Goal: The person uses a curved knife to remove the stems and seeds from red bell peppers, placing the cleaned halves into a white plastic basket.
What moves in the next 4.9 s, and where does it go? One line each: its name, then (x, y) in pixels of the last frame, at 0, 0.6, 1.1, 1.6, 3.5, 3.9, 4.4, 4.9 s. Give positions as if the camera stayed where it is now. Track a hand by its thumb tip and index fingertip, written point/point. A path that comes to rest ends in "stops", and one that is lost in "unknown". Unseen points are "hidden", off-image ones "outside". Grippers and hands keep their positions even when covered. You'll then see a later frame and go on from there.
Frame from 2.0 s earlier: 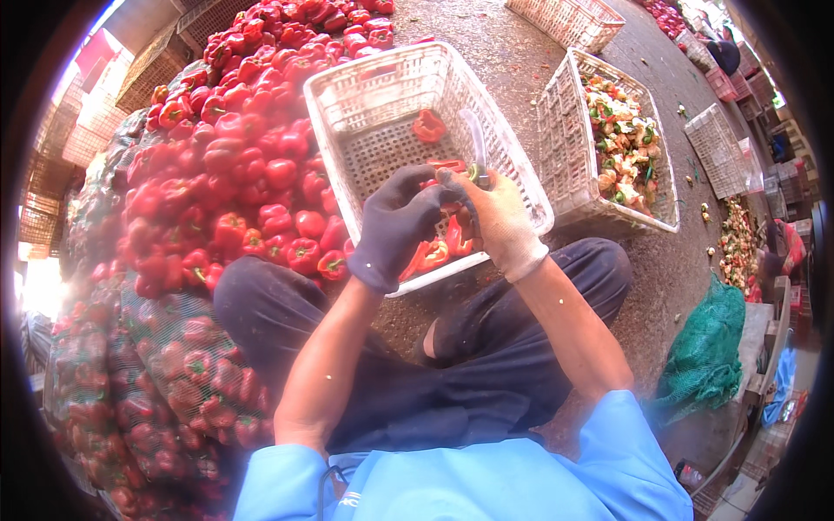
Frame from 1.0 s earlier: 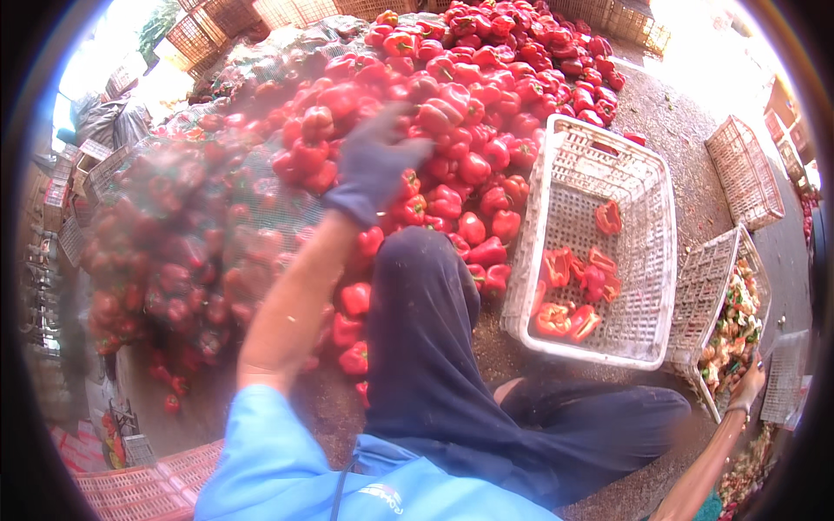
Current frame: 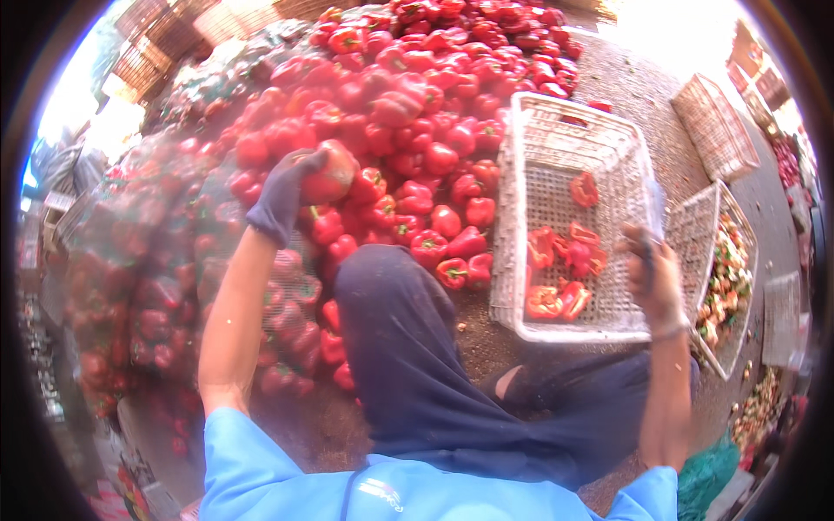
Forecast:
curved knife: (654, 228) (636, 251) (607, 258) (581, 258) (629, 226) (606, 250) (592, 257) (614, 259)
red bell pepper: (327, 173) (583, 260) (564, 240) (570, 233) (595, 284) (588, 275) (578, 282) (585, 276)
left hand: (317, 153)/(324, 154) (589, 260)/(574, 226) (579, 249)/(550, 213) (581, 234)/(554, 202) (598, 290)/(594, 239) (592, 298)/(597, 255) (584, 297)/(582, 260) (574, 275)/(577, 262)
right hand: (640, 236)/(625, 229) (629, 248)/(606, 260) (600, 281)/(612, 243) (574, 270)/(587, 230) (613, 245)/(620, 242) (590, 262)/(582, 275) (573, 278)/(569, 277) (581, 283)/(590, 270)

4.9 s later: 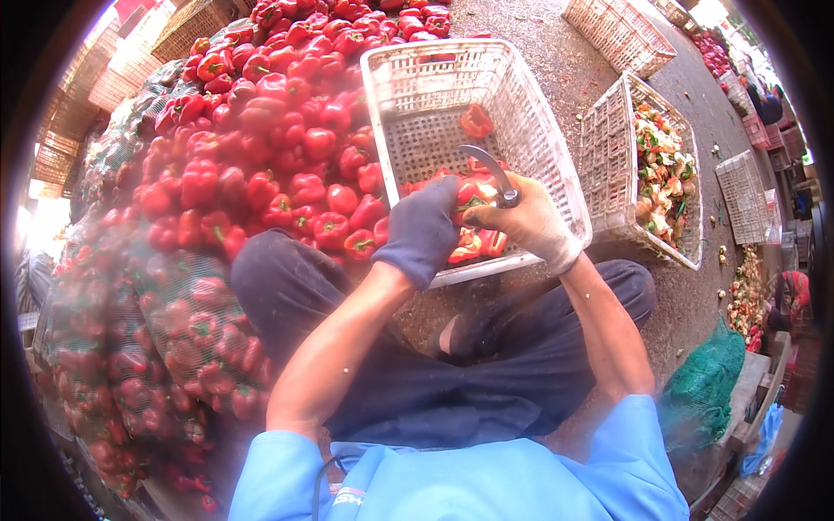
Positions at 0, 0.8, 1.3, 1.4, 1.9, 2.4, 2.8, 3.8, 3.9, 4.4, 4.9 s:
curved knife: (498, 176) (526, 164) (523, 151) (506, 173) (516, 169) (518, 166) (519, 161) (538, 164) (536, 164) (535, 160) (521, 167)
red bell pepper: (473, 204) (473, 225) (482, 210) (481, 217) (468, 209) (479, 212) (484, 213) (493, 191) (490, 193) (495, 188) (501, 214)
left hand: (461, 207)/(461, 193) (463, 216)/(462, 205) (471, 194)/(485, 193) (476, 198)/(486, 198) (464, 172)/(454, 177) (478, 179)/(486, 182) (479, 176)/(483, 177) (479, 169)/(474, 189) (485, 176)/(475, 189) (473, 181)/(473, 178) (496, 181)/(497, 190)
right hand: (467, 213)/(475, 196) (490, 164)/(484, 180) (501, 164)/(499, 172) (484, 190)/(486, 192) (487, 194)/(489, 181) (482, 192)/(484, 185) (488, 195)/(481, 183) (508, 172)/(498, 169) (500, 177)/(496, 173) (514, 175)/(486, 176) (490, 206)/(485, 189)

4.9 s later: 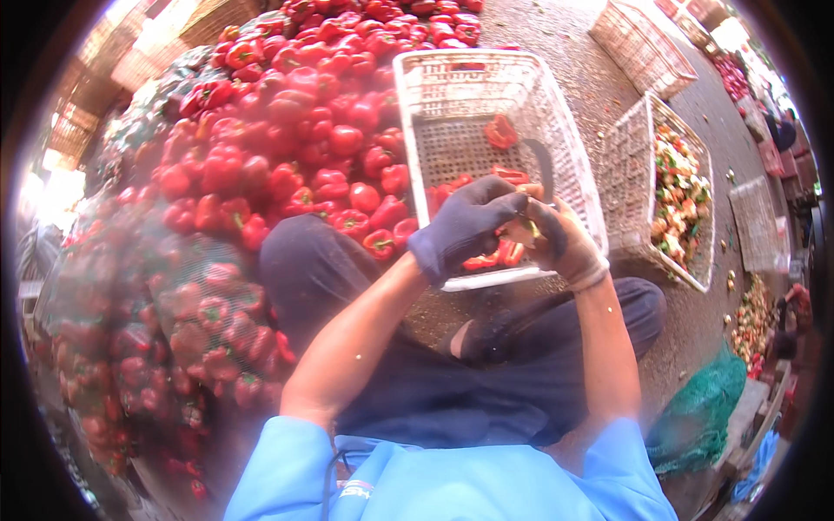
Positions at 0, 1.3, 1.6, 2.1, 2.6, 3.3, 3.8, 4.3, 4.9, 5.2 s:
curved knife: (546, 180) (583, 198) (708, 213) (670, 185) (597, 176) (576, 182) (509, 148) (541, 180) (531, 190) (502, 196)
red bell pepper: (524, 224) (553, 241) hidden hidden hidden hidden hidden hidden hidden hidden
red bell pepper: hidden hidden hidden hidden (300, 89) (274, 96) (387, 117) (491, 171) (482, 183) (470, 186)
left hand: (523, 191)/(522, 200) (518, 203)/(520, 204) (498, 225)/(491, 202) (278, 125)/(251, 114) (306, 108)/(290, 101) (297, 108)/(281, 104) (366, 120)/(370, 89) (486, 186)/(470, 144) (481, 191)/(456, 145) (477, 191)/(450, 153)
right hand: (514, 215)/(509, 198) (574, 218)/(561, 208) (705, 209)/(700, 210) (653, 197)/(644, 192) (575, 189)/(571, 192) (557, 197)/(554, 197) (486, 164)/(487, 150) (510, 196)/(501, 196) (501, 207)/(497, 196) (503, 220)/(513, 177)

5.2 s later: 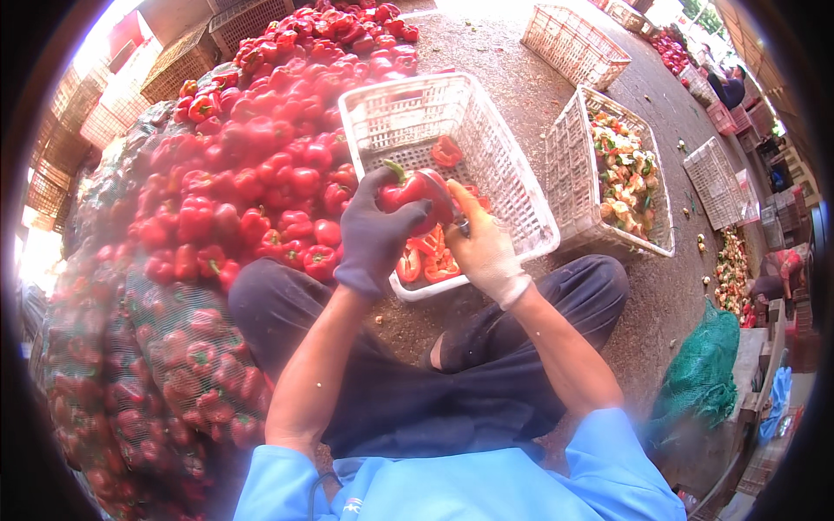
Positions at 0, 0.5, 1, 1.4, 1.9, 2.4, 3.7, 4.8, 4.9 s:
curved knife: (450, 204) (447, 229) (477, 176) (506, 166) (510, 168) (468, 179) (506, 162) (483, 175) (481, 180)
red bell pepper: (417, 199) (384, 175) (424, 198) (438, 209) (428, 234) (443, 214) (484, 209) (454, 217) (436, 227)
left hand: (423, 202)/(396, 173) (372, 168)/(360, 157) (401, 190)/(401, 174) (399, 199)/(418, 179) (410, 217)/(428, 195) (448, 236)/(435, 181) (439, 221)/(431, 210) (440, 201)/(445, 204) (435, 196)/(441, 211)
right hand: (453, 226)/(457, 186) (454, 247)/(452, 224) (450, 197)/(447, 192) (481, 185)/(477, 189) (490, 178)/(490, 172) (454, 207)/(455, 201) (484, 186)/(467, 197) (465, 189)/(460, 186) (461, 200)/(459, 183)

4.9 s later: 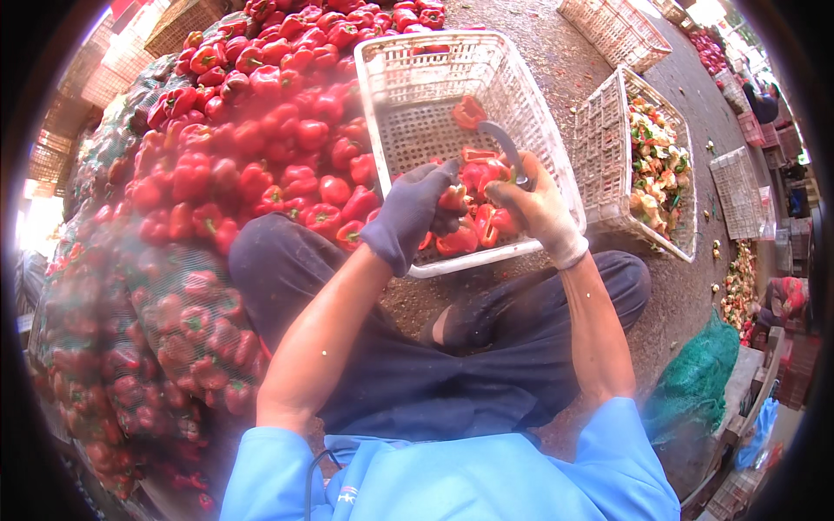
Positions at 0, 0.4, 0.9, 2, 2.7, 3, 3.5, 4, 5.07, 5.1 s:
curved knife: (511, 155) (502, 164) (544, 144) (644, 162) (447, 113) (512, 132) (502, 158) (457, 179) (539, 129) (540, 134)
red bell pepper: (453, 199) (472, 191) (478, 181) hidden hidden hidden hidden hidden hidden hidden
red bell pepper: hidden hidden hidden hidden (347, 125) (451, 176) (433, 163) (419, 148) (449, 178) (450, 179)
left hand: (456, 166)/(460, 182) (474, 172)/(473, 186) (458, 164)/(463, 172) (211, 177)/(199, 144) (336, 89)/(374, 87) (465, 186)/(441, 135) (436, 171)/(397, 127) (435, 163)/(383, 120) (431, 173)/(419, 128) (430, 174)/(421, 131)
right hand: (487, 175)/(485, 154) (473, 187)/(473, 168) (510, 159)/(498, 163) (628, 173)/(619, 172) (421, 138)/(413, 131) (472, 181)/(471, 151) (480, 183)/(484, 144) (452, 197)/(455, 159) (499, 146)/(495, 138) (504, 145)/(499, 139)

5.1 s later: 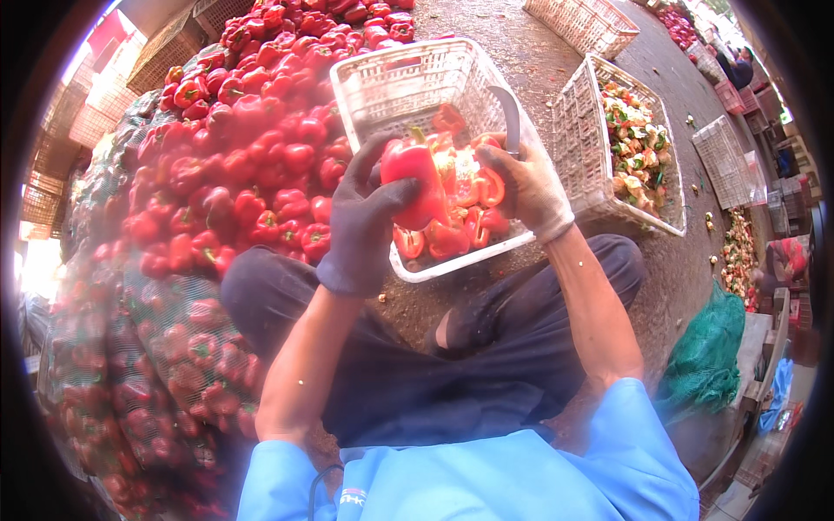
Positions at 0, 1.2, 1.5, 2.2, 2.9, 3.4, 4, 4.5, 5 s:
curved knife: (512, 128) (471, 154) (457, 163) (471, 176) (509, 145) (694, 155) (630, 147) (576, 168) (576, 174)
red bell pepper: (430, 181) (441, 191) (441, 199) (440, 192) (443, 189) (442, 214) stops
left hand: (410, 178)/(399, 139) (419, 165)/(430, 143) (427, 176)/(428, 157) (426, 160)/(423, 162) (425, 159)/(420, 162) (390, 147)/(393, 143) (241, 221)/(230, 195) (261, 198)/(255, 189) (239, 201)/(235, 192)
right hand: (478, 143)/(474, 138) (437, 197)/(439, 174) (429, 209)/(434, 189) (434, 206)/(452, 178) (500, 147)/(471, 179) (668, 160)/(660, 164) (616, 160)/(605, 157) (559, 189)/(552, 184) (550, 186)/(542, 184)

